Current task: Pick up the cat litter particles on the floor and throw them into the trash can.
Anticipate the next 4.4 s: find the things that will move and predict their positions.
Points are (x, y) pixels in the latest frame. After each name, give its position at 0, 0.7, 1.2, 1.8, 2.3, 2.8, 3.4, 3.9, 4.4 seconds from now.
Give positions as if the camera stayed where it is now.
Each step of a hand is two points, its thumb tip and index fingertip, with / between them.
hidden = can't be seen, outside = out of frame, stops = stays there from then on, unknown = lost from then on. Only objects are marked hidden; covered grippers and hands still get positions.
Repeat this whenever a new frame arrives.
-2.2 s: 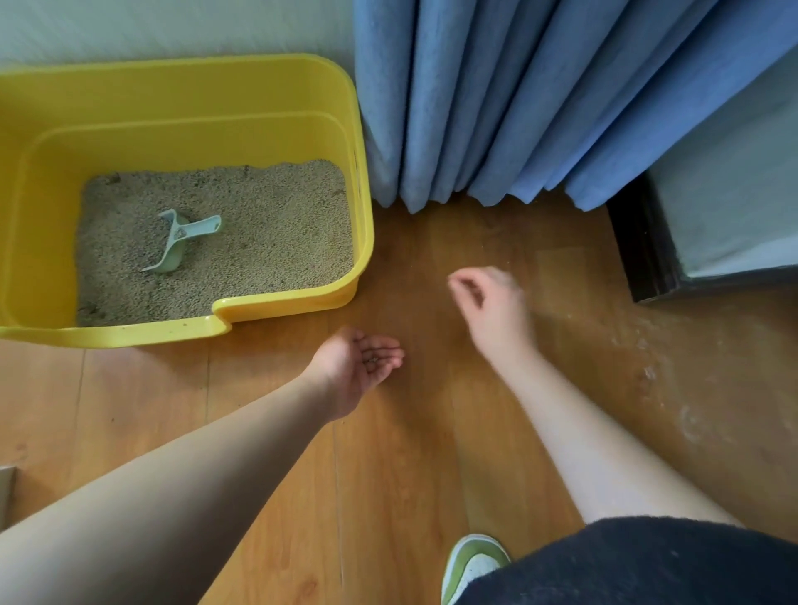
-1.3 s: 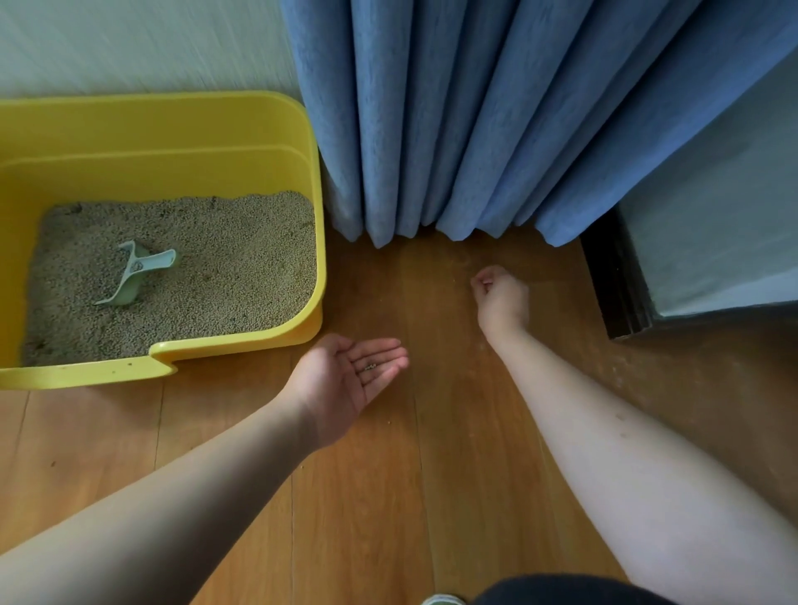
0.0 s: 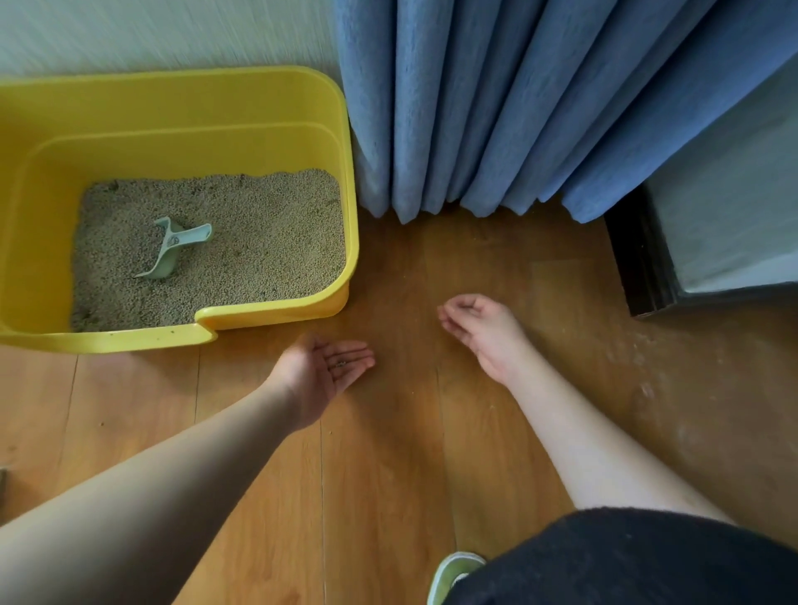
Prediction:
bunch of grey cat litter particles: (342, 363) (314, 364) (316, 368) (354, 370) (351, 367) (348, 365) (343, 367) stops
left hand: (330, 345)/(368, 350) (304, 345)/(342, 351) (306, 352)/(344, 356) (342, 351)/(381, 361) (338, 349)/(378, 357) (335, 347)/(375, 355) (332, 349)/(370, 357) (325, 348)/(364, 356) (327, 344)/(366, 352)
right hand: (447, 311)/(445, 305) (377, 347)/(382, 336) (397, 322)/(394, 321) (474, 351)/(464, 354) (439, 364)/(446, 359) (456, 346)/(451, 348) (447, 347)/(443, 348) (429, 355)/(437, 357) (450, 336)/(436, 332)

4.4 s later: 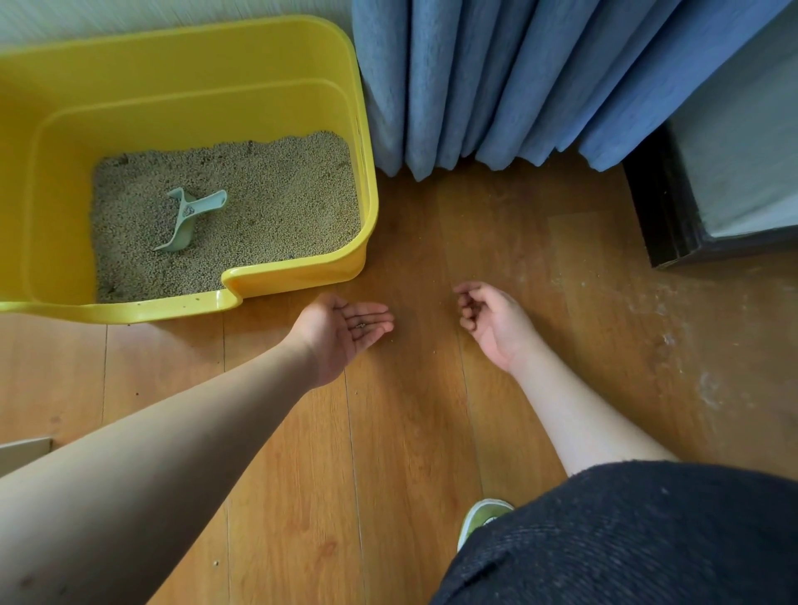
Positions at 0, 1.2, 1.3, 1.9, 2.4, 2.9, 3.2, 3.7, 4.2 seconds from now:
bunch of grey cat litter particles: (362, 324) (375, 330) (370, 335) (364, 339) (376, 335) (391, 329) (400, 324) (418, 250) hidden
bunch of grey cat litter particles: hidden hidden hidden hidden hidden hidden (487, 327) (505, 273) hidden
left hand: (348, 308)/(387, 314) (361, 312)/(400, 320) (358, 317)/(397, 326) (348, 319)/(390, 327) (364, 318)/(404, 325) (377, 312)/(419, 320) (383, 303)/(426, 309) (386, 226)/(446, 213) unknown
right hand: (470, 295)/(455, 291) (471, 347)/(464, 339) (470, 348)/(458, 349) (433, 349)/(436, 346) (468, 317)/(465, 317) (474, 316)/(477, 302) (502, 300)/(479, 293) (557, 238)/(495, 222) unknown

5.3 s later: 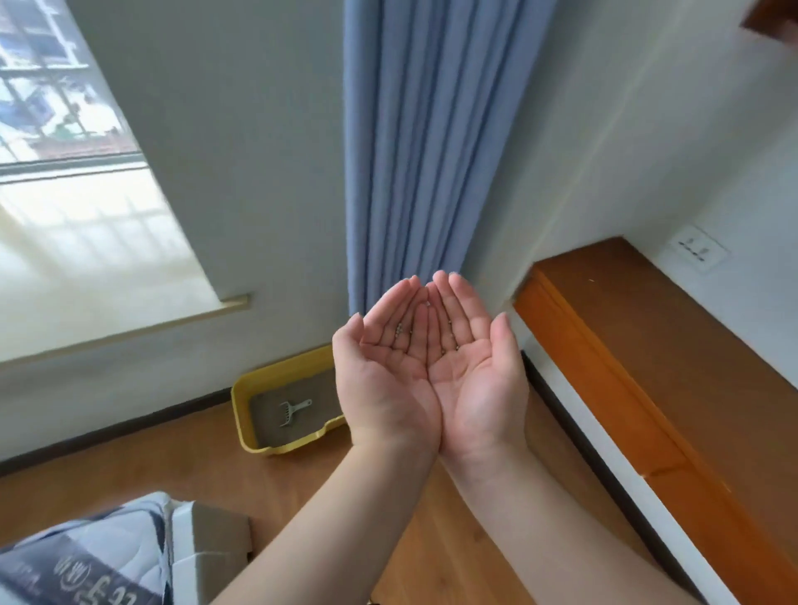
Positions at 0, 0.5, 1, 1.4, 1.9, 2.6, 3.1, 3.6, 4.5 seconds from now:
bunch of grey cat litter particles: (400, 329) outside hidden hidden hidden hidden hidden hidden outside
bunch of grey cat litter particles: (451, 337) outside hidden hidden hidden hidden hidden hidden outside
left hand: (368, 321)/(419, 290) outside unknown
right hand: (502, 319)/(446, 286) outside unknown

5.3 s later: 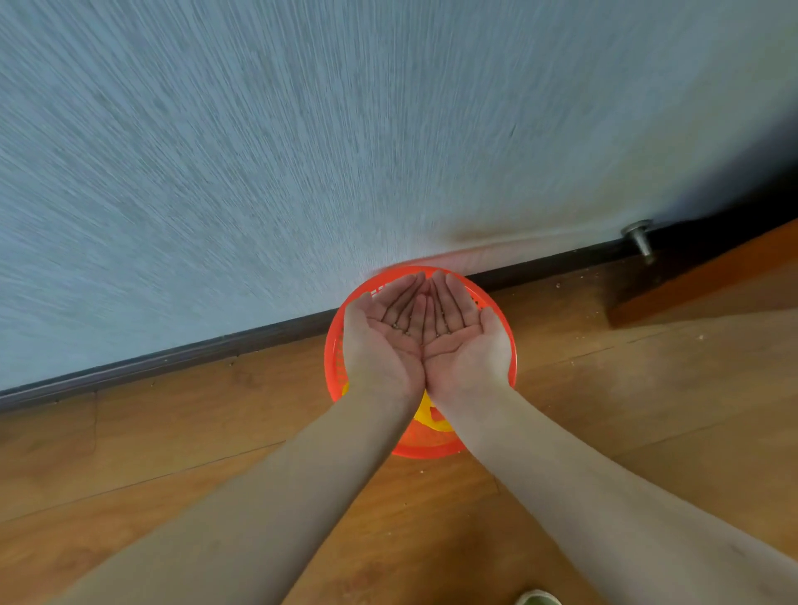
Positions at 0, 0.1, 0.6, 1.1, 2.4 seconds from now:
left hand: (379, 295)/(414, 279) (379, 299)/(413, 281) (388, 292)/(427, 279) (371, 305)/(411, 296) (403, 330)/(390, 314)
right hand: (479, 307)/(438, 281) (478, 313)/(437, 285) (487, 307)/(441, 283) (472, 316)/(430, 306) (430, 364)/(431, 338)

